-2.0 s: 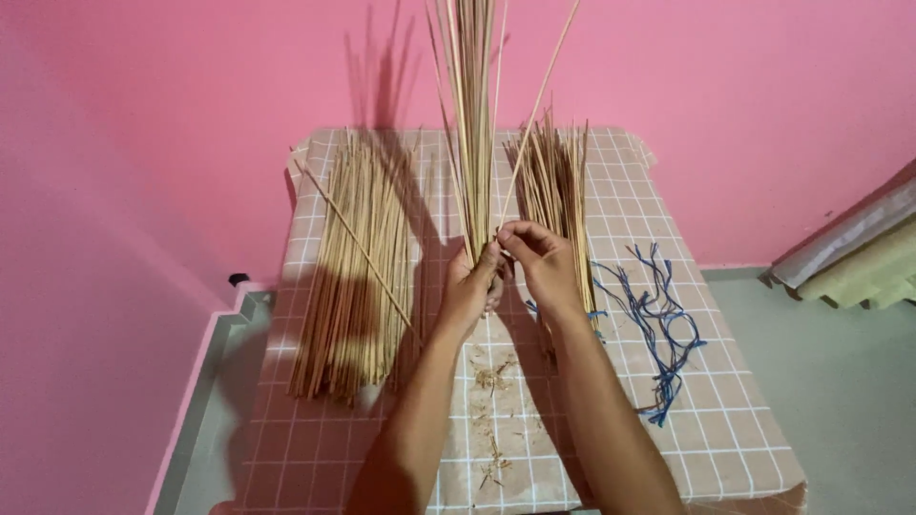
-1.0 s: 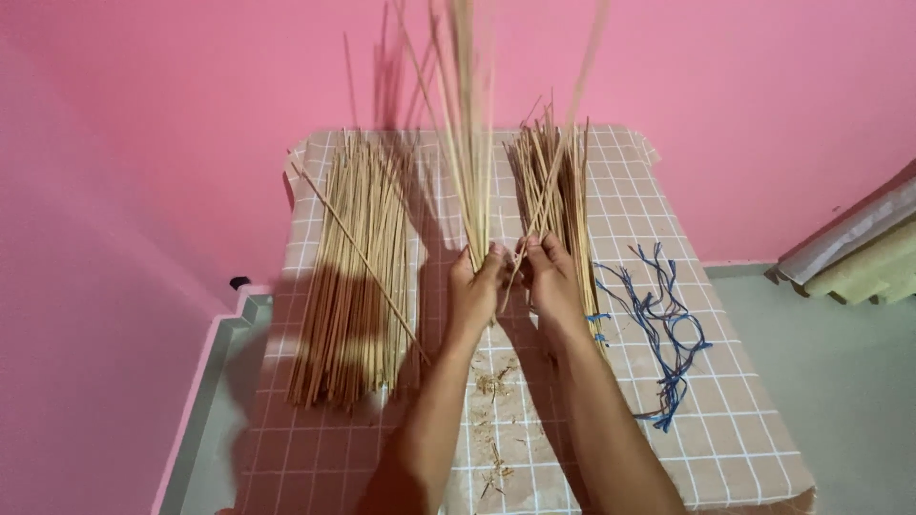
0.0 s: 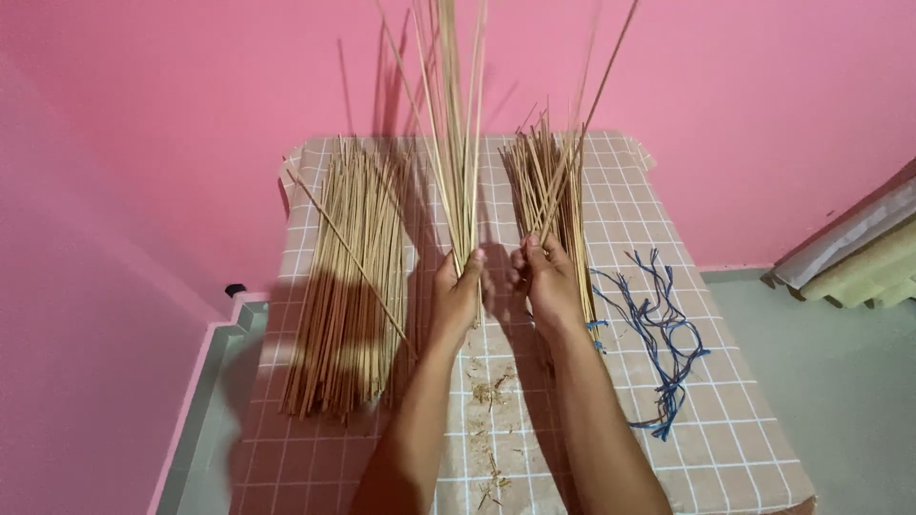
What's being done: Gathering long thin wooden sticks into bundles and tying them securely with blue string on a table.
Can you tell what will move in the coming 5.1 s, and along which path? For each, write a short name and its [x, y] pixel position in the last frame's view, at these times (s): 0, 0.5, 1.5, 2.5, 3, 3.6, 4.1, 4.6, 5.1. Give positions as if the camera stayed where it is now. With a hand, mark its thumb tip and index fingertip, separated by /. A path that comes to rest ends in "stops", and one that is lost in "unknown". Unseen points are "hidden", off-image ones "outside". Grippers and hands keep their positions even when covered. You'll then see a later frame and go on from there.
bundle of thin wooden sticks: [458, 150] [469, 151] [463, 154] [482, 158] [459, 158] [452, 159] [492, 159] [488, 159] [567, 162]
left hand: [478, 248]/[485, 252] [489, 259]/[499, 259] [487, 260]/[494, 268] [504, 273]/[499, 270] [488, 264]/[491, 270] [478, 257]/[486, 263] [502, 273]/[493, 258] [501, 273]/[501, 270] [488, 261]/[500, 268]
right hand: [531, 237]/[520, 248] [515, 242]/[502, 251] [535, 236]/[518, 247] [512, 242]/[501, 246] [531, 238]/[511, 253] [534, 243]/[519, 251] [513, 248]/[505, 249] [520, 253]/[510, 254] [533, 241]/[517, 253]

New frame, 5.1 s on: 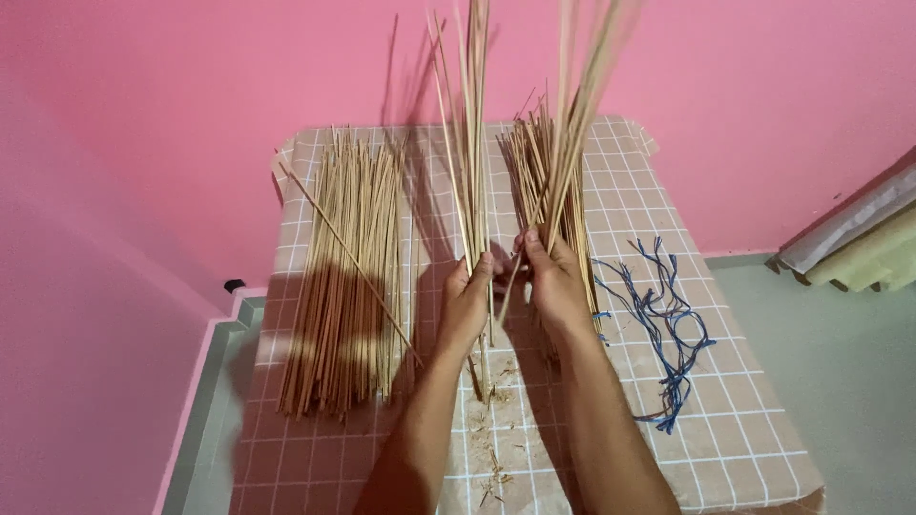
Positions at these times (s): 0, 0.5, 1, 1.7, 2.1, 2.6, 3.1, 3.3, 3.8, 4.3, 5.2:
bundle of thin wooden sticks: [567, 150] [568, 148] [573, 148] [546, 150] [595, 143] [559, 142] [593, 144] [556, 145] [598, 146] [563, 144] [600, 147]
left hand: [486, 253]/[499, 259] [501, 263]/[505, 268] [478, 249]/[491, 257] [493, 260]/[504, 265] [470, 252]/[489, 259] [491, 259]/[501, 245] [487, 259]/[468, 234] [504, 264]/[500, 243] [482, 261]/[485, 253] [484, 259]/[499, 263] [486, 254]/[502, 259]
right hand: [532, 232]/[516, 244] [517, 233]/[507, 240] [539, 226]/[523, 235] [503, 248]/[494, 249] [543, 229]/[533, 235] [510, 244]/[503, 249] [537, 226]/[528, 252] [505, 243]/[498, 244] [546, 220]/[531, 236] [526, 237]/[513, 250] [547, 228]/[528, 244]

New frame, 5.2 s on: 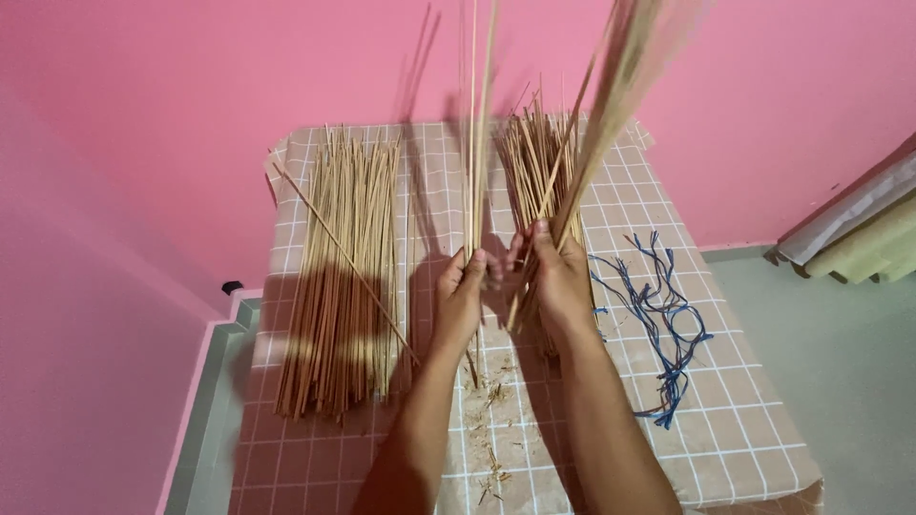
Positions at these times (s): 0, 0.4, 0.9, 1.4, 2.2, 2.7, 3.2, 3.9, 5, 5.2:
bundle of thin wooden sticks: [593, 143] [563, 142] [646, 141] [582, 142] [579, 142] [629, 139] [632, 139] [471, 132] [535, 136] [509, 134]
left hand: [481, 253]/[497, 257] [498, 264]/[504, 263] [484, 258]/[501, 266] [494, 263]/[515, 266] [505, 265]/[496, 241] [486, 258]/[505, 268] [434, 265]/[435, 250] [542, 205]/[502, 121] [555, 216]/[549, 227] [556, 205]/[528, 240]
right hand: [541, 225]/[523, 242] [504, 241]/[494, 245] [563, 216]/[545, 231] [522, 228]/[514, 236] [514, 241]/[510, 242] [547, 225]/[527, 227] [537, 230]/[522, 248] [467, 278]/[464, 278] [472, 280]/[474, 252] [462, 296]/[463, 288]

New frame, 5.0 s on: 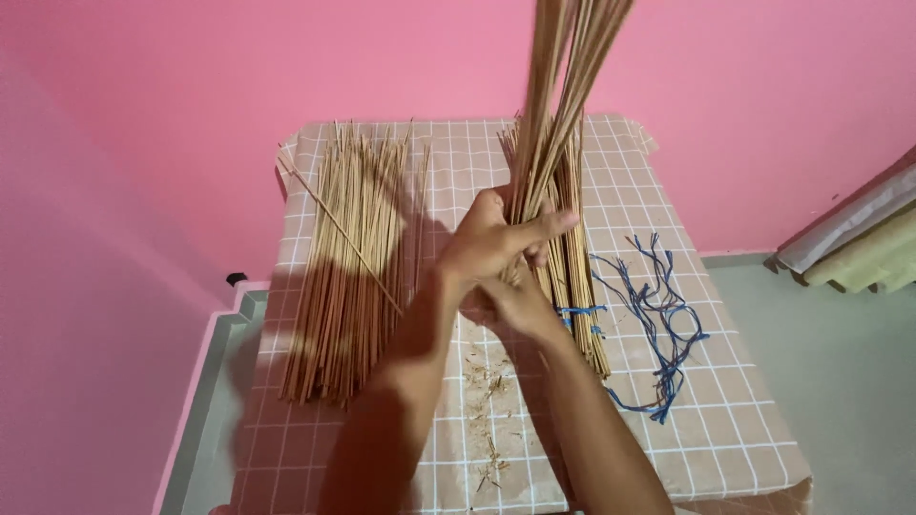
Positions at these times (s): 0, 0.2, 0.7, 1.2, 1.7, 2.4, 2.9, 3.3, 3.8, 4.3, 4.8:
bundle of thin wooden sticks: [544, 136] [518, 132] [425, 138] [403, 136] [363, 140] [373, 271] [390, 262] [417, 266] [367, 257] [358, 266] [343, 261]
piece of blue string: hidden hidden hidden hidden hidden [655, 258] [603, 243] [556, 268] [530, 295] [531, 307] [547, 317]
left hand: [562, 213]/[555, 224] [563, 202]/[535, 237] [530, 203]/[520, 236] [501, 209]/[481, 264] [528, 263]/[510, 224] [514, 284]/[487, 268] [509, 287]/[536, 239] [495, 270]/[518, 250] [481, 268]/[483, 274] [500, 319]/[493, 323] [498, 319]/[493, 322]
right hand: [478, 276]/[480, 249] [468, 291]/[468, 284] [476, 270]/[475, 277] [466, 315]/[465, 313] [500, 289]/[511, 298] [656, 276]/[669, 270] [611, 255]/[620, 252] [563, 270]/[569, 251] [555, 332]/[548, 334] [539, 286]/[550, 304] [544, 299]/[536, 306]

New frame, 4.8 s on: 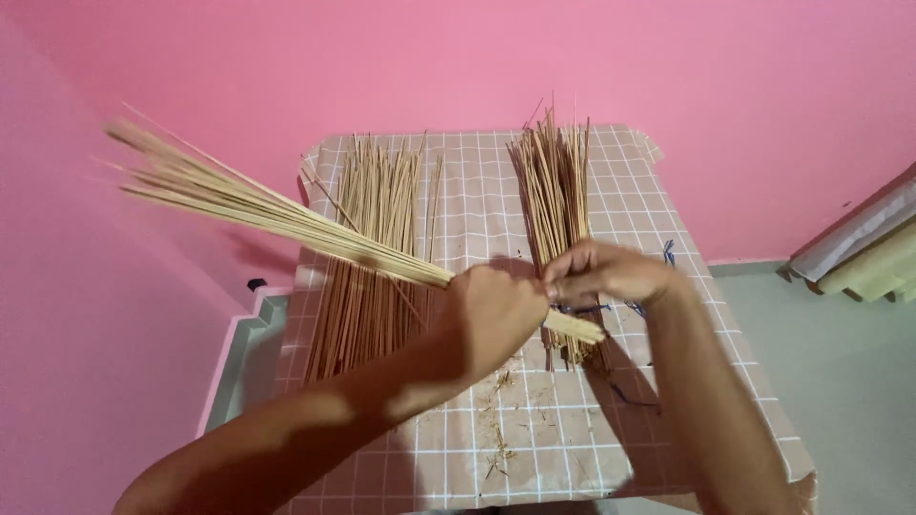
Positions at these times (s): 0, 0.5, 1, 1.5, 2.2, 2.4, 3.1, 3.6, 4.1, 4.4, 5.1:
bundle of thin wooden sticks: [365, 252] [603, 154] [534, 246] [515, 257] [502, 276] [498, 274] [499, 275] [496, 279] [499, 281] [499, 275] [498, 273]
piece of blue string: [551, 306] [671, 207] [580, 278] [549, 293] [536, 320] [534, 322] [527, 330] [522, 332] stops
left hand: [506, 308]/[501, 311] [698, 172]/[684, 160] [560, 268]/[570, 259] [532, 272]/[534, 266] [532, 306]/[543, 253] [532, 309]/[557, 278] [525, 321]/[530, 322] [525, 319]/[523, 322] [522, 320]/[520, 321] [519, 317]/[516, 321] [514, 323]/[510, 326]
right hand: [548, 289]/[541, 296] [679, 237]/[674, 232] [610, 272]/[604, 271] [577, 282]/[571, 272] [552, 321]/[540, 287] [551, 330]/[540, 304] [544, 329]/[541, 318] [544, 341]/[536, 328] [538, 331]/[538, 322] [533, 325]/[528, 306] [536, 328]/[532, 331]

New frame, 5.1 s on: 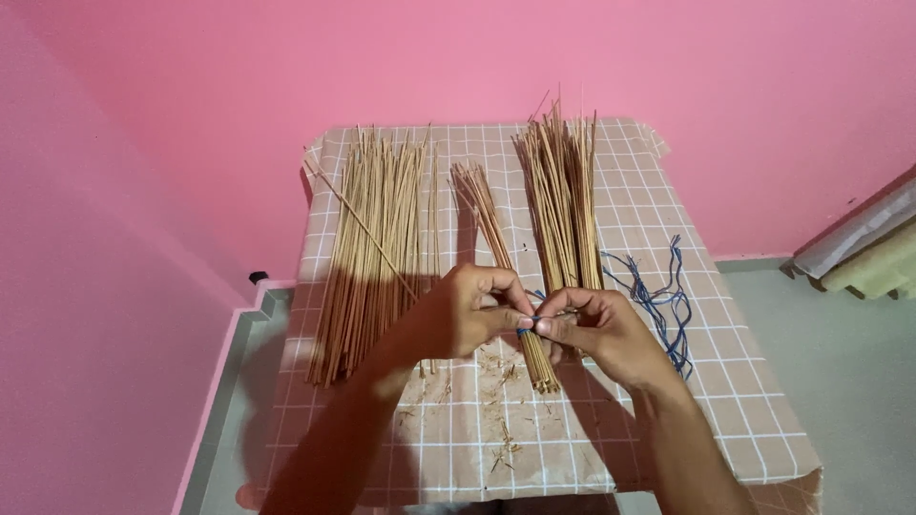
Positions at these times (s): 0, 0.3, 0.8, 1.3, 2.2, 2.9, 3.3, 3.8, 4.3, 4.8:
bundle of thin wooden sticks: [507, 272] [507, 273] [551, 272] [565, 232] stops
piece of blue string: [527, 329] [533, 326] [554, 359] [570, 301] [580, 303] [580, 303] [580, 303] [580, 303] [580, 303] hidden
bunch of loose wooden sticks: hidden hidden hidden [371, 247] [371, 248] [376, 239] [382, 226] [384, 244] [390, 241] [396, 211]
left hand: [523, 322]/[518, 325] [514, 339]/[509, 342] [490, 333]/[491, 294] [412, 245]/[357, 234] [379, 247]/[366, 245] [381, 241]/[375, 238] [400, 215]/[371, 211] [403, 246]/[385, 253] [406, 224]/[380, 234] [412, 202]/[414, 213]
right hand: [544, 327]/[541, 330] [554, 322]/[553, 333] [560, 372]/[544, 326] [566, 310]/[565, 262] [560, 308]/[575, 267] [559, 308]/[572, 268] [564, 304]/[575, 264] [561, 306]/[576, 262] [563, 308]/[580, 261] [548, 285]/[571, 232]

